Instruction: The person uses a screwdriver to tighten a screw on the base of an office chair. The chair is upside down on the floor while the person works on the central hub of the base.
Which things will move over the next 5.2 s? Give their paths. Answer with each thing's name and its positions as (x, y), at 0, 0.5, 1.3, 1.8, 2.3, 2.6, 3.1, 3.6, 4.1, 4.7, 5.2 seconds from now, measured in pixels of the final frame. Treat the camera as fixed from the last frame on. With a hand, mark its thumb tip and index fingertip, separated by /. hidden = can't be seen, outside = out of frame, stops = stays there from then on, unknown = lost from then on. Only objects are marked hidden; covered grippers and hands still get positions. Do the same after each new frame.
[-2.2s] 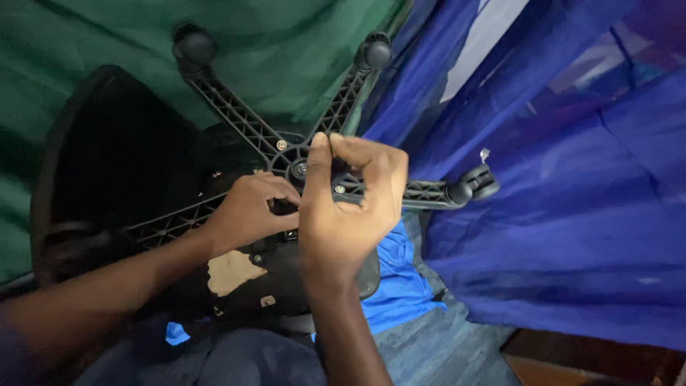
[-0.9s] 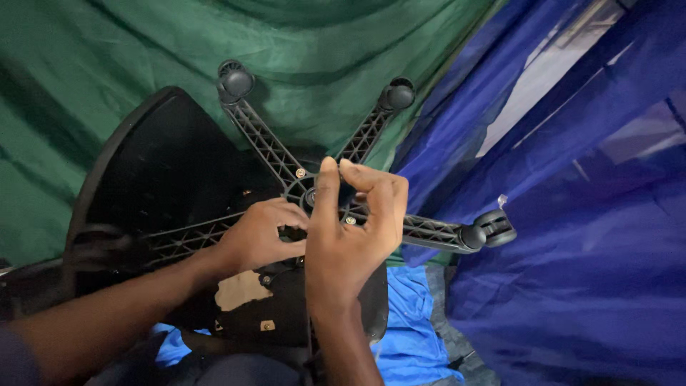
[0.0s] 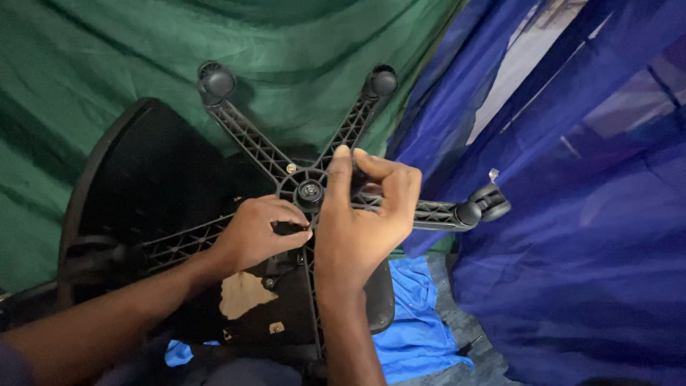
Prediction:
dark-handled screwdriver: (356, 178) (354, 178) (340, 185) (347, 182) (346, 183) (342, 184) (350, 184) (340, 175) (342, 180) (338, 176) (336, 177)
right hand: (343, 153)/(356, 160) (342, 151)/(357, 157) (321, 157)/(338, 164) (335, 167)/(347, 161) (331, 172)/(342, 163) (327, 160)/(341, 164) (339, 162)/(346, 157) (326, 163)/(340, 154) (326, 157)/(340, 154) (319, 151)/(337, 157) (322, 149)/(335, 147)

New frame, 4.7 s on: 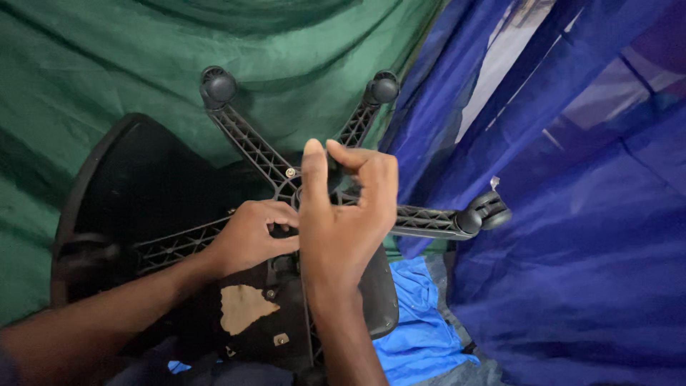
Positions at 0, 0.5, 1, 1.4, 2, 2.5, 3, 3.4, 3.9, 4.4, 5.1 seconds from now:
dark-handled screwdriver: (333, 173) (332, 173) (338, 172) (346, 173) (321, 181) (329, 178) (332, 171) (336, 171) (327, 174) (341, 173) (361, 178)
right hand: (313, 148)/(331, 154) (315, 146)/(328, 143) (323, 152)/(332, 149) (332, 162)/(345, 156) (304, 156)/(313, 157) (312, 152)/(329, 158) (316, 147)/(331, 154) (316, 144)/(334, 158) (311, 144)/(318, 154) (326, 152)/(336, 146) (345, 154)/(359, 160)

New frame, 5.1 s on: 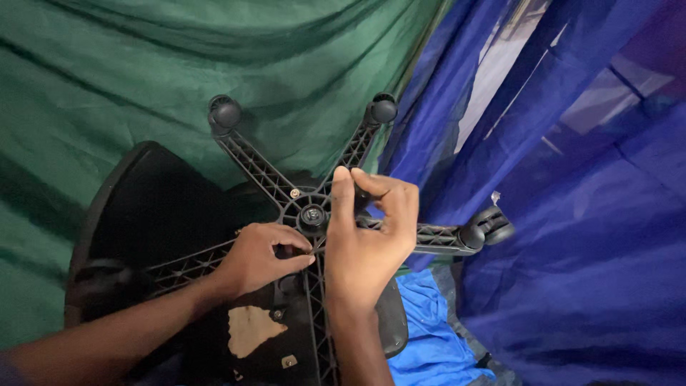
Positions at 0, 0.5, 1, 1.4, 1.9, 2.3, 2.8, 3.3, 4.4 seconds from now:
dark-handled screwdriver: (359, 197) (343, 203) (335, 198) (333, 200) (332, 197) (339, 194) (348, 195) (349, 194) (339, 189)
right hand: (343, 175)/(356, 180) (322, 180)/(341, 183) (319, 180)/(333, 178) (318, 184)/(326, 174) (316, 181)/(325, 174) (316, 176)/(335, 179) (333, 172)/(348, 175) (332, 176)/(349, 178) (326, 176)/(340, 168)

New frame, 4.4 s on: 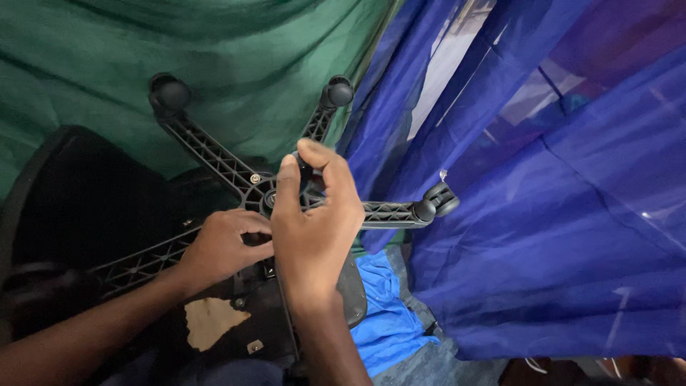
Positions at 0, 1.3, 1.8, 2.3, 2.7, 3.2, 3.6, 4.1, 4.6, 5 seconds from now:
dark-handled screwdriver: (303, 173) (292, 176) (299, 174) (290, 175) (306, 174) (313, 175) (297, 178) (283, 179) (276, 172) (276, 166)
left hand: (279, 248)/(279, 234) (278, 248)/(275, 229) (277, 245)/(275, 231) (277, 247)/(276, 231) (274, 245)/(273, 231) (274, 244)/(272, 232) (274, 250)/(269, 232) (271, 241)/(267, 229) (271, 240)/(265, 231) (266, 243)/(262, 231)
right hand: (290, 160)/(304, 152) (279, 163)/(288, 153) (281, 149)/(293, 151) (272, 154)/(288, 157) (288, 156)/(299, 158) (296, 158)/(314, 162) (276, 159)/(292, 162) (263, 163)/(274, 154) (252, 153)/(265, 146) (256, 152)/(265, 144)

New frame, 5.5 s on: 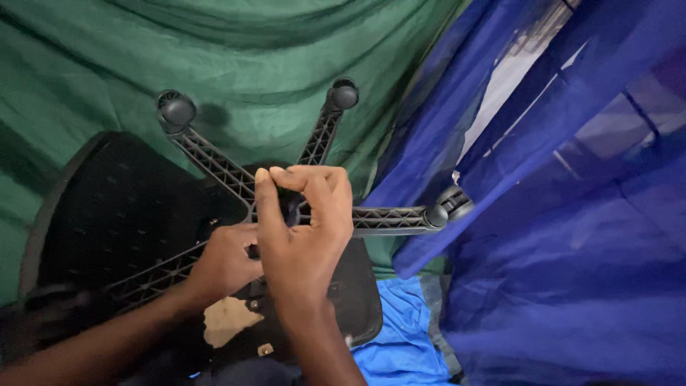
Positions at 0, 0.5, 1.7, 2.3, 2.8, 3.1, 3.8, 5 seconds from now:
dark-handled screwdriver: (286, 199) (299, 202) (290, 203) (287, 201) (283, 207) (285, 207) (273, 209) (282, 200)
left hand: (277, 262)/(285, 236) (281, 257)/(278, 244) (277, 261)/(277, 245) (279, 258)/(278, 242) (278, 265)/(283, 245) (276, 262)/(279, 246) (275, 263)/(272, 254) (279, 262)/(282, 244)
right hand: (262, 175)/(279, 176) (277, 181)/(293, 185) (266, 181)/(286, 184) (271, 189)/(283, 179) (262, 179)/(277, 185) (266, 194)/(276, 189) (251, 190)/(265, 189) (258, 179)/(276, 181)

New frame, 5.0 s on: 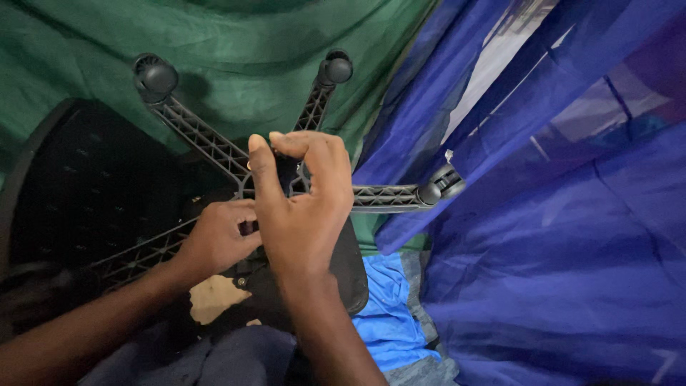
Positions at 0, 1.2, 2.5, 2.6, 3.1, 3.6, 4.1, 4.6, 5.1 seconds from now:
dark-handled screwdriver: (284, 168) (277, 172) (273, 172) (263, 177) (264, 176) (263, 173) (259, 160) (265, 160) (276, 146)
black five-legged chair base: (268, 189) (268, 189) (268, 189) (268, 189) (268, 189) (265, 186) (265, 180) (260, 173) (264, 160)
left hand: (271, 234)/(273, 216) (271, 237)/(268, 227) (266, 226)/(264, 219) (264, 227)/(263, 221) (264, 226)/(253, 227) (257, 223)/(256, 217) (255, 214)/(254, 205) (252, 211)/(242, 210) (248, 211)/(245, 200)
right hand: (259, 146)/(278, 148) (256, 152)/(267, 145) (247, 154)/(262, 145) (233, 150)/(247, 152) (233, 155)/(254, 151) (235, 154)/(253, 149) (234, 145)/(246, 132) (241, 141)/(254, 138) (255, 125)/(270, 124)

